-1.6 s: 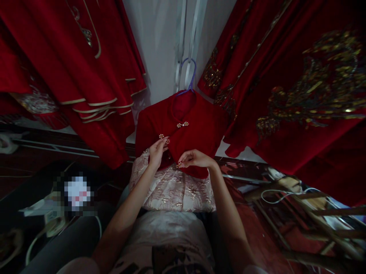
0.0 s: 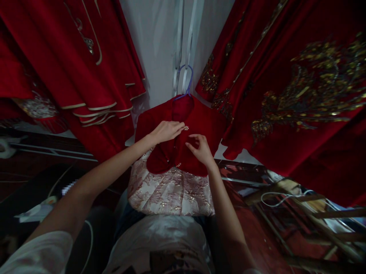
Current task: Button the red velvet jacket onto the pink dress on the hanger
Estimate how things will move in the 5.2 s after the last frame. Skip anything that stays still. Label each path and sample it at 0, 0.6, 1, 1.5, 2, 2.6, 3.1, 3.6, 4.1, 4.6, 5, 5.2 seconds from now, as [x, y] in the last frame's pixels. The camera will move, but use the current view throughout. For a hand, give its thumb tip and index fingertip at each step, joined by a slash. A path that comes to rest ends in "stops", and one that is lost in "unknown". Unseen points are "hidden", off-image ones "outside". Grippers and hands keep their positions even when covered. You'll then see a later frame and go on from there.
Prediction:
red velvet jacket: [180, 135] [179, 118] [180, 115] [146, 142] stops
pink brocade dress: [171, 190] [171, 190] [171, 190] [176, 170] [176, 172] [176, 177] stops
right hand: [187, 143]/[188, 137] [196, 117]/[209, 116] [212, 106]/[217, 114] [219, 117]/[218, 119] [236, 125]/[235, 126] [215, 135]/[214, 134] [225, 126]/[224, 126] [237, 126]/[237, 125] [238, 126]/[238, 125] [224, 111]/[224, 111] [243, 122]/[243, 122] [232, 115]/[231, 115]

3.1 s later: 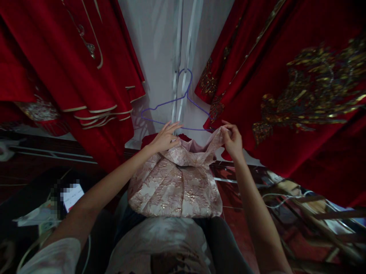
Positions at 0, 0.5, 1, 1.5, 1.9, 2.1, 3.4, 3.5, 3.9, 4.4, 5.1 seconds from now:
red velvet jacket: [148, 143] [148, 143] [148, 143] [148, 143] [148, 143] [148, 143] [148, 143] [148, 143] [148, 143] [144, 145] [140, 147]
pink brocade dress: [176, 178] [176, 178] [175, 178] [177, 178] [176, 177] [177, 177] [177, 171] stops
left hand: [179, 141]/[178, 144] [177, 145]/[177, 148] [177, 144]/[177, 148] [183, 145]/[182, 147] [176, 145]/[176, 147] [180, 144]/[179, 147] [136, 122]/[137, 125] [139, 118]/[141, 121] [153, 110]/[154, 117] unknown
right hand: [225, 128]/[223, 128] [237, 128]/[237, 126] [238, 128]/[238, 127] [224, 113]/[223, 113] [242, 124]/[242, 124] [231, 117]/[231, 117] [216, 110]/[217, 111] [216, 110]/[217, 111] [214, 112]/[215, 114] stops

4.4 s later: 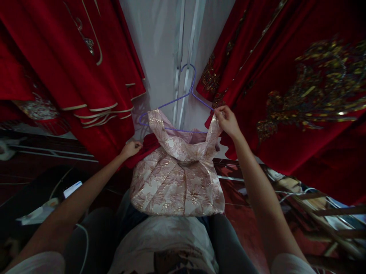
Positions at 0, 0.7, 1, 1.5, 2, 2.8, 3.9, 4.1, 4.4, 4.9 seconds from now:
red velvet jacket: [144, 144] [141, 146] [141, 133] [163, 133] [171, 128] [178, 129] [180, 130] stops
pink brocade dress: [179, 169] [181, 170] [180, 171] [178, 187] stops
right hand: [215, 110]/[216, 112] [215, 110]/[216, 112] [214, 113]/[217, 115] [201, 120]/[204, 124] unknown

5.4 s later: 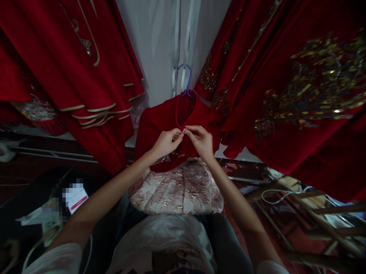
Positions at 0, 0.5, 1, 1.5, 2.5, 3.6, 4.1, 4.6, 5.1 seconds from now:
left hand: [184, 136]/[185, 136] [183, 136]/[185, 137] [184, 137]/[183, 141] [187, 136]/[184, 141] [188, 142]/[193, 139] [174, 148]/[175, 143] [172, 145]/[172, 136] [171, 143]/[171, 137] [169, 145]/[170, 136]
right hand: [188, 131]/[186, 127] [187, 133]/[186, 127] [187, 134]/[186, 126] [191, 134]/[190, 126] [212, 143]/[212, 138] [192, 162]/[193, 156] [170, 148]/[170, 142] [175, 141]/[173, 139] [178, 142]/[175, 141]

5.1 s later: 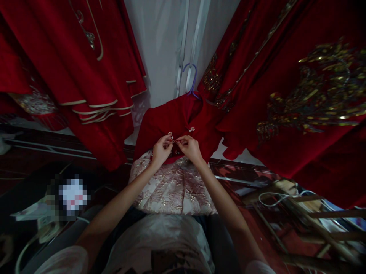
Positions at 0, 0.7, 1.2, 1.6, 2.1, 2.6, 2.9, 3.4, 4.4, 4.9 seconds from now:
left hand: [171, 144]/[172, 136] [174, 142]/[174, 138] [172, 142]/[173, 139] [171, 144]/[170, 139] [170, 160]/[172, 151] [175, 158]/[180, 152] [183, 154]/[182, 145] [201, 180]/[199, 178] [177, 155]/[181, 152] [177, 157]/[178, 155]
right hand: [180, 142]/[177, 141] [179, 141]/[176, 139] [177, 140]/[175, 138] [177, 143]/[177, 139] [189, 155]/[187, 149] [191, 148]/[191, 142] [198, 145]/[199, 137] [203, 140]/[203, 138] [191, 153]/[195, 152] [182, 155]/[184, 154]

